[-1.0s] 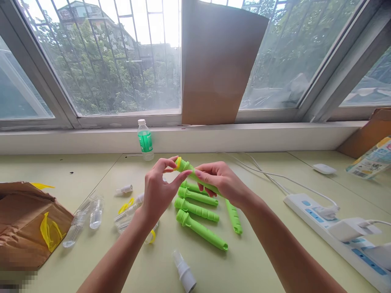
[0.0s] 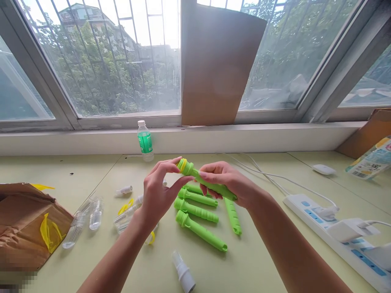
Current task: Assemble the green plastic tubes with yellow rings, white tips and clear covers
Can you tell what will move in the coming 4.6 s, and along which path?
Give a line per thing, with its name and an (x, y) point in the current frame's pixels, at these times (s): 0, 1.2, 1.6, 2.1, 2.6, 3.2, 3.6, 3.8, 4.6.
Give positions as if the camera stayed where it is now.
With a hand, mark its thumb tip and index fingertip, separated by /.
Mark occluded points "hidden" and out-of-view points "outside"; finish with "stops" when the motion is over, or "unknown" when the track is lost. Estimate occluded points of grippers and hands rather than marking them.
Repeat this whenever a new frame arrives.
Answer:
green plastic tube: (206, 181) (205, 181) (206, 181) (209, 184) (195, 176) (200, 180) (205, 179) stops
left hand: (189, 178)/(179, 173) (189, 176)/(178, 171) (191, 181)/(180, 170) (192, 181)/(183, 168) (180, 169)/(175, 167) (186, 173)/(175, 168) (188, 176)/(177, 167) (185, 175)/(179, 167) (188, 177)/(180, 168)
right hand: (199, 175)/(200, 185) (196, 175)/(199, 189) (194, 183)/(198, 182) (200, 174)/(198, 188) (191, 173)/(197, 183) (194, 171)/(200, 186) (197, 178)/(199, 178) (199, 174)/(201, 180) (197, 178)/(202, 180)

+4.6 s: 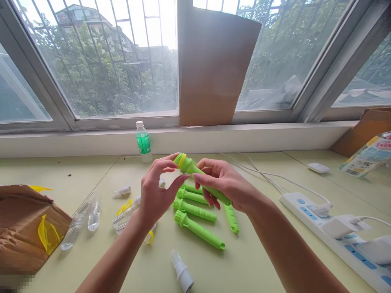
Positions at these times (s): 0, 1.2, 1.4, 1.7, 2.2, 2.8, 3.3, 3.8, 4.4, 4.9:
right hand: (194, 178)/(199, 180) (195, 177)/(196, 184) (198, 171)/(198, 187) (196, 177)/(200, 182) (199, 171)/(199, 178) (198, 183)/(203, 177) (198, 173)/(195, 177) (195, 187)/(198, 179) (195, 177)/(196, 184) (195, 183)/(195, 179)

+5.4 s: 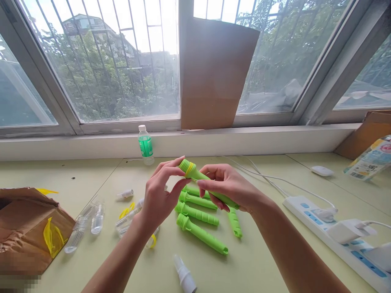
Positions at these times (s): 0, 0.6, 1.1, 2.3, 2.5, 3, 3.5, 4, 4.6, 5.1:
green plastic tube: (208, 184) (205, 180) (207, 182) (206, 182) (202, 178) stops
right hand: (198, 186)/(197, 184) (197, 181)/(197, 185) (198, 190)/(202, 182) (196, 184)/(194, 184) (194, 180)/(193, 184) (194, 181)/(196, 179) (193, 188)/(196, 179) (193, 178)/(193, 183) (194, 179)/(195, 183) (191, 185)/(195, 181)

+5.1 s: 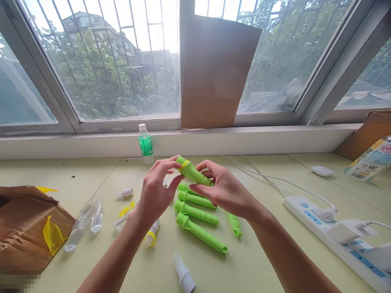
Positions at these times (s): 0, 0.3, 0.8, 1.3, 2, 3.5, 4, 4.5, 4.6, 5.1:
left hand: (182, 177)/(183, 169) (183, 175)/(183, 170) (183, 176)/(183, 170) (182, 176)/(183, 169) (183, 177)/(183, 169) (172, 167)/(170, 169) (171, 192)/(171, 190) (168, 203)/(172, 199) (167, 203)/(172, 199) (169, 199)/(173, 198)
right hand: (192, 184)/(195, 181) (194, 178)/(197, 188) (193, 179)/(194, 179) (194, 184)/(196, 175) (194, 182)/(195, 175) (200, 172)/(205, 190) (202, 171)/(202, 188) (202, 171)/(204, 187) (202, 171)/(203, 187) (200, 173)/(200, 187)

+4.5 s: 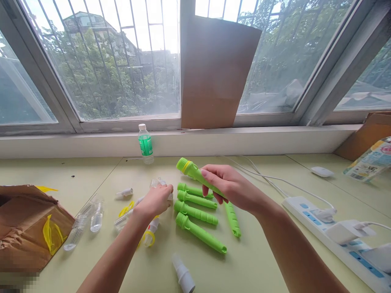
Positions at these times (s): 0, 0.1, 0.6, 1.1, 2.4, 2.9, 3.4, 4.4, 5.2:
green plastic tube: (202, 179) (202, 179) (201, 181) (200, 182) (198, 183) (201, 178) (201, 179) (191, 186) (198, 181)
yellow ring: (186, 167) (186, 167) (185, 169) (184, 171) (183, 177) (186, 174) (186, 175) (179, 177) (186, 174)
white plastic tip: (170, 197) (170, 197) (170, 196) (171, 189) (161, 167) (163, 166) (164, 172) (157, 168) (167, 165)
left hand: (167, 203)/(172, 199) (167, 203)/(172, 199) (168, 199)/(172, 198) (171, 191)/(174, 190) (167, 169)/(166, 163) (169, 167)/(171, 161) (173, 174)/(174, 167) (168, 169)/(167, 159) (161, 160)/(161, 154)
right hand: (202, 172)/(203, 187) (201, 172)/(202, 187) (200, 173)/(200, 187) (200, 174)/(199, 189) (198, 183)/(196, 191) (200, 181)/(195, 177) (199, 183)/(195, 177) (190, 183)/(187, 192) (194, 188)/(198, 191)

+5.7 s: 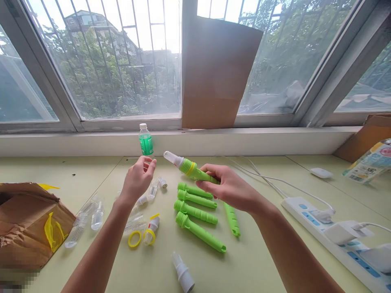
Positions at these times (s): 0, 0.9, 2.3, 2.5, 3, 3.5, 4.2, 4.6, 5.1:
green plastic tube: (202, 176) (202, 176) (201, 179) (201, 180) (198, 186) (198, 188) (200, 184) (202, 184) (203, 187)
yellow ring: (191, 168) (191, 170) (189, 173) (188, 175) (184, 182) (183, 183) (184, 179) (185, 181) (189, 184)
white plastic tip: (173, 159) (173, 159) (170, 165) (170, 168) hidden hidden hidden hidden hidden
clear ribbed cover: (153, 191) (153, 188) (145, 162) (149, 163) (166, 174) (165, 176) (165, 175) (167, 176) (170, 179)
left hand: (156, 162)/(154, 165) (154, 185)/(154, 178) (136, 144)/(146, 158) (141, 146)/(150, 159) (170, 163)/(169, 175) (172, 169)/(170, 174) (173, 175)/(171, 171) (174, 180)/(173, 173) (177, 185)/(176, 175)
right hand: (198, 183)/(201, 187) (198, 183)/(202, 187) (197, 186)/(198, 189) (197, 187)/(197, 189) (194, 193)/(191, 196) (198, 199)/(197, 188) (200, 189)/(203, 189) (201, 194)/(202, 184) (200, 187)/(202, 192)

